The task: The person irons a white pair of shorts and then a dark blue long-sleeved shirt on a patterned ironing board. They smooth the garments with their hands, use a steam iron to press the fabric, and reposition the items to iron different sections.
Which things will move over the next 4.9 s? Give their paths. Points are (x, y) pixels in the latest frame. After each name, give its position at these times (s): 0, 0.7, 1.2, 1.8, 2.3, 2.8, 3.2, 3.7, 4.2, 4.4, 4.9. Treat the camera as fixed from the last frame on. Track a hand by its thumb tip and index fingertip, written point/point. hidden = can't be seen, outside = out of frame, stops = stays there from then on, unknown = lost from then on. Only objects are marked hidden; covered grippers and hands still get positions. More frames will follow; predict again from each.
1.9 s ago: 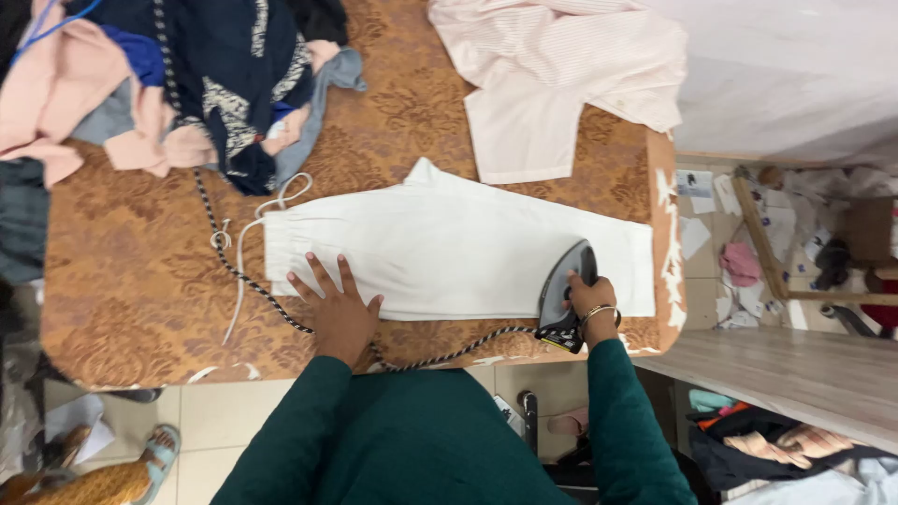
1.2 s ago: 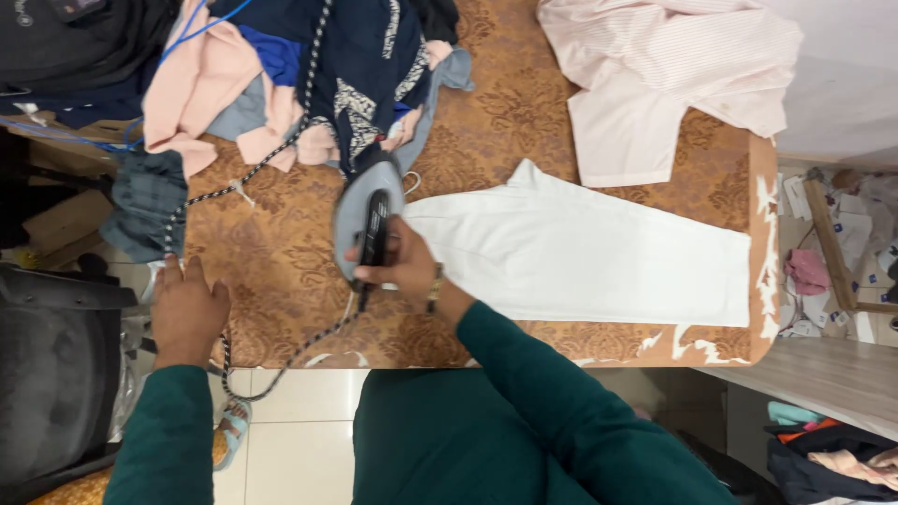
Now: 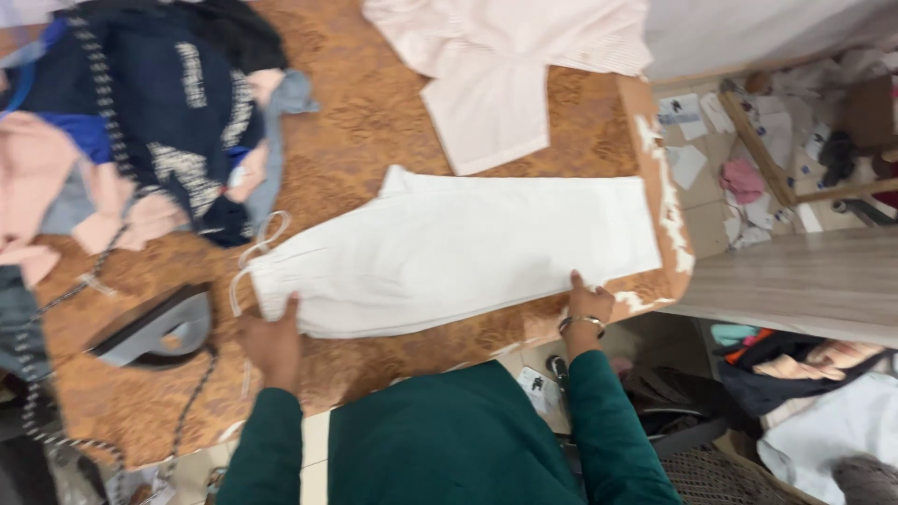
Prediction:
white drawstring shorts: (449, 252) (557, 228) (704, 112) (599, 115) (590, 120) stops
navy long-sleeved shirt with patterned trim: (175, 112) (175, 112) (175, 112) (175, 112) (175, 112) (175, 112) (189, 90) (229, 130) (302, 197) (303, 188) (304, 160)
left hand: (297, 298)/(246, 317) (372, 278)/(360, 274) (510, 130)/(495, 124) (487, 159)/(473, 172) (457, 207)/(444, 208) (284, 204)/(265, 205) (249, 165)/(191, 147) (346, 199)/(333, 186) (477, 292)/(470, 286) (481, 273)/(475, 270) (491, 208)/(476, 196)
right hand: (568, 273)/(588, 290) (693, 212)/(693, 200) (850, 130)/(843, 103) (653, 156)/(677, 139) (539, 207)/(554, 179) (415, 252)/(427, 230) (396, 299)/(407, 280) (446, 287)/(455, 272) (483, 312)/(462, 277) (472, 301)/(468, 257) (485, 232)/(478, 231)

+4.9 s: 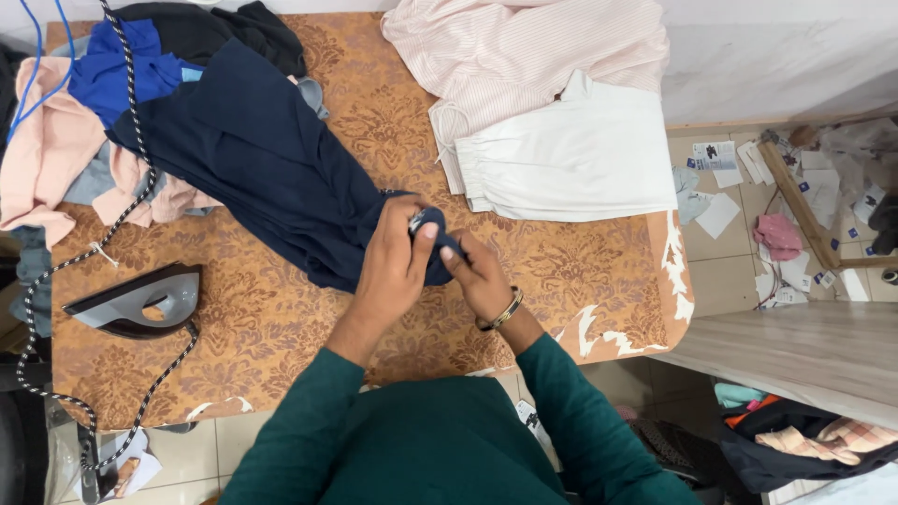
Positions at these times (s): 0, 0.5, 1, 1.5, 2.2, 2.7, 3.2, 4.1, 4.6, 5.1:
navy long-sleeved shirt with patterned trim: (274, 161) (428, 236) (435, 229) (457, 211) (425, 190) (448, 199) (433, 256) (439, 251) stops
left hand: (434, 227)/(423, 213) (457, 210)/(447, 162) (462, 183)/(421, 108) (401, 180)/(400, 148) (338, 52)/(313, 62) (302, 157)/(347, 129) (361, 223)/(358, 226) (404, 220)/(399, 220) (404, 226)/(398, 227) (402, 213)/(393, 229)
right hand: (444, 251)/(440, 250) (503, 203)/(500, 189) (515, 193)/(502, 184) (513, 152)/(495, 125) (526, 156)/(527, 161) (603, 100)/(602, 71) (451, 210)/(454, 211) (409, 220)/(409, 214) stops

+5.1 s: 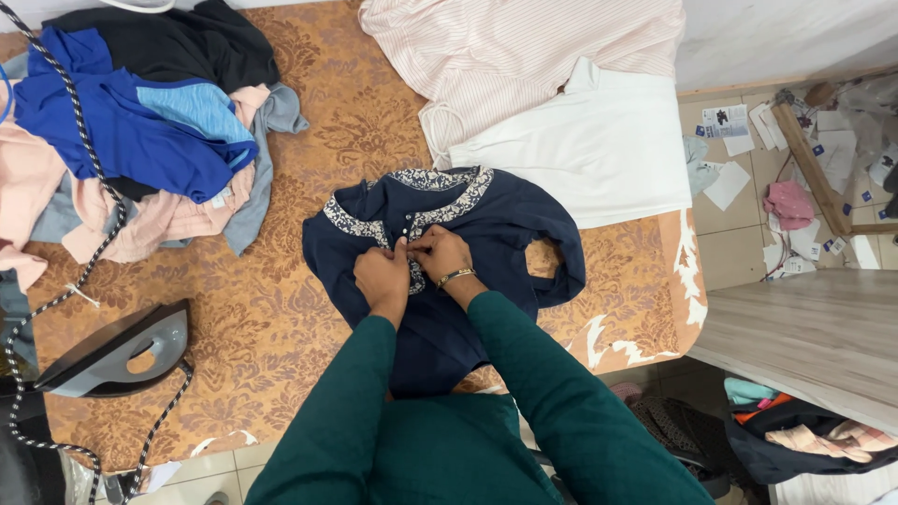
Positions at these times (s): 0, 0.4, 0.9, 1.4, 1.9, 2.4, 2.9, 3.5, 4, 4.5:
navy long-sleeved shirt with patterned trim: (438, 271) (437, 271) (437, 272) (436, 276) (441, 287) (437, 286) (453, 247) (419, 269) (509, 301) (504, 289)
left hand: (402, 243)/(393, 259) (396, 248)/(391, 251) (394, 255)/(399, 250) (400, 245)/(394, 258) (326, 227)/(328, 206) (357, 231)/(357, 201) (177, 171)/(135, 92) (141, 97)/(151, 83) (307, 216)/(332, 169) (322, 204)/(321, 181)
right hand: (410, 255)/(409, 248) (410, 256)/(408, 250) (404, 259)/(409, 250) (406, 259)/(412, 253) (468, 211)/(476, 199) (547, 184)/(552, 171) (799, 176)/(832, 180) (687, 330)/(690, 289) (757, 247)/(762, 232) (749, 233)/(750, 221)

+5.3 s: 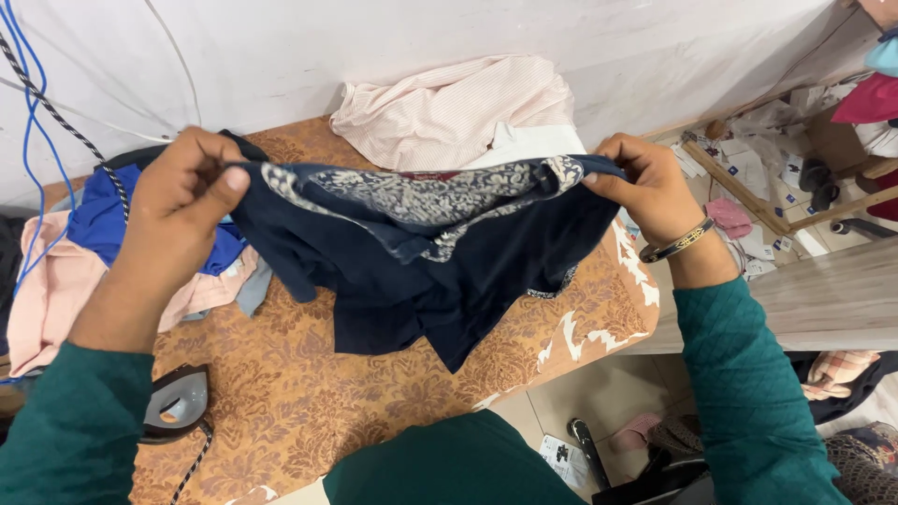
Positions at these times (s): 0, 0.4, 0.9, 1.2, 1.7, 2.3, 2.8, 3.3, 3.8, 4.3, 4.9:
navy long-sleeved shirt with patterned trim: (428, 260) (428, 242) (541, 172) (488, 189) (409, 215) (358, 278) (356, 304) (397, 315) (393, 306) (398, 300) (386, 270)
left hand: (251, 173)/(244, 166) (309, 127)/(268, 95) unknown
right hand: (584, 180)/(591, 176) (593, 139)/(616, 150) (877, 120)/outside unknown

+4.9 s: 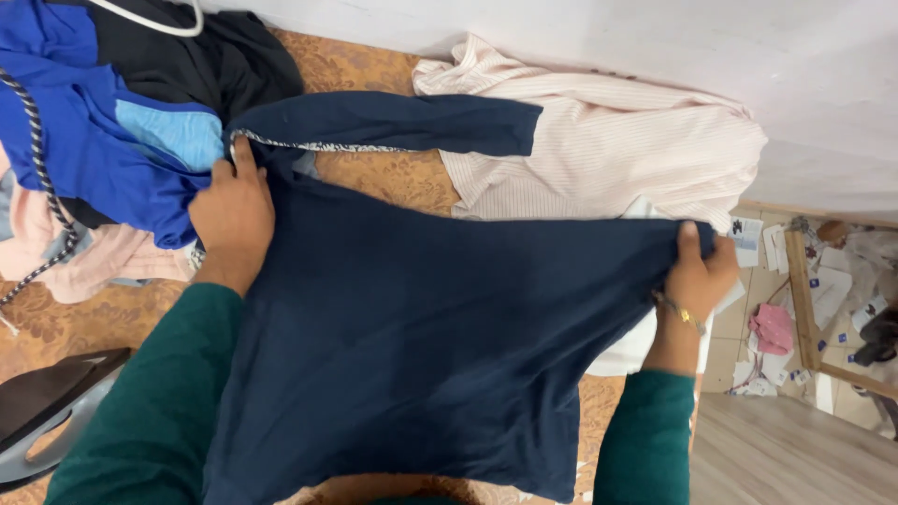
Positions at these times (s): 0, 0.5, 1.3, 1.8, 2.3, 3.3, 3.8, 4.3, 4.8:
grey and black steam iron: (53, 418) (53, 418) (53, 418) (53, 418) (53, 418) (281, 454) (266, 436) (323, 435) (375, 444)
left hand: (263, 172)/(237, 136) (267, 183)/(242, 147) (272, 408)/(233, 362) outside/(221, 496) outside (199, 486)/(180, 432) (188, 496)/(202, 409) (187, 495)/(202, 406) (186, 497)/(195, 403)
right hand: (686, 228)/(692, 237) (485, 332)/(530, 295) (536, 461)/(564, 428) (529, 468)/(565, 440) outside (237, 494)/(275, 485) (232, 473)/(277, 454) (291, 462)/(331, 449) (356, 463)/(385, 457)

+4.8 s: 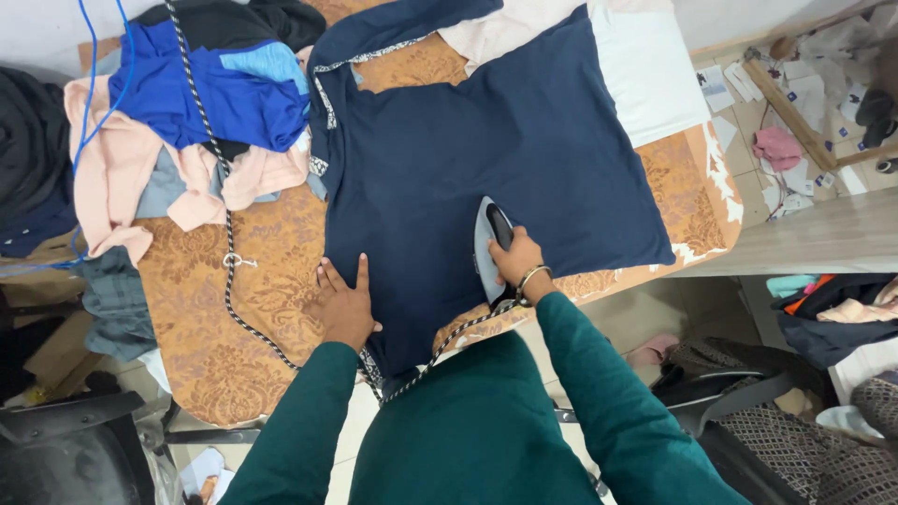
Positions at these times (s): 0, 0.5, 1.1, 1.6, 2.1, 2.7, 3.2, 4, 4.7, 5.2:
grey and black steam iron: (494, 247) (511, 237) (515, 237) (566, 218) (622, 198) (618, 207) (616, 215) (529, 210) (442, 220) (461, 171)
left hand: (379, 327)/(360, 253) (444, 336)/(445, 320) (403, 258)/(389, 241) (474, 287)/(451, 216) (484, 297)/(453, 231) (460, 261)/(426, 233) (470, 284)/(433, 224) (443, 279)/(394, 235) (429, 291)/(352, 254) (430, 298)/(350, 260)
right hand: (490, 237)/(506, 237) (505, 227)/(524, 227) (510, 233)/(526, 231) (563, 210)/(579, 209) (616, 188)/(630, 188) (619, 200)/(631, 198) (621, 211)/(627, 211) (533, 216)/(534, 195) (440, 226)/(445, 207) (454, 161)/(478, 152)

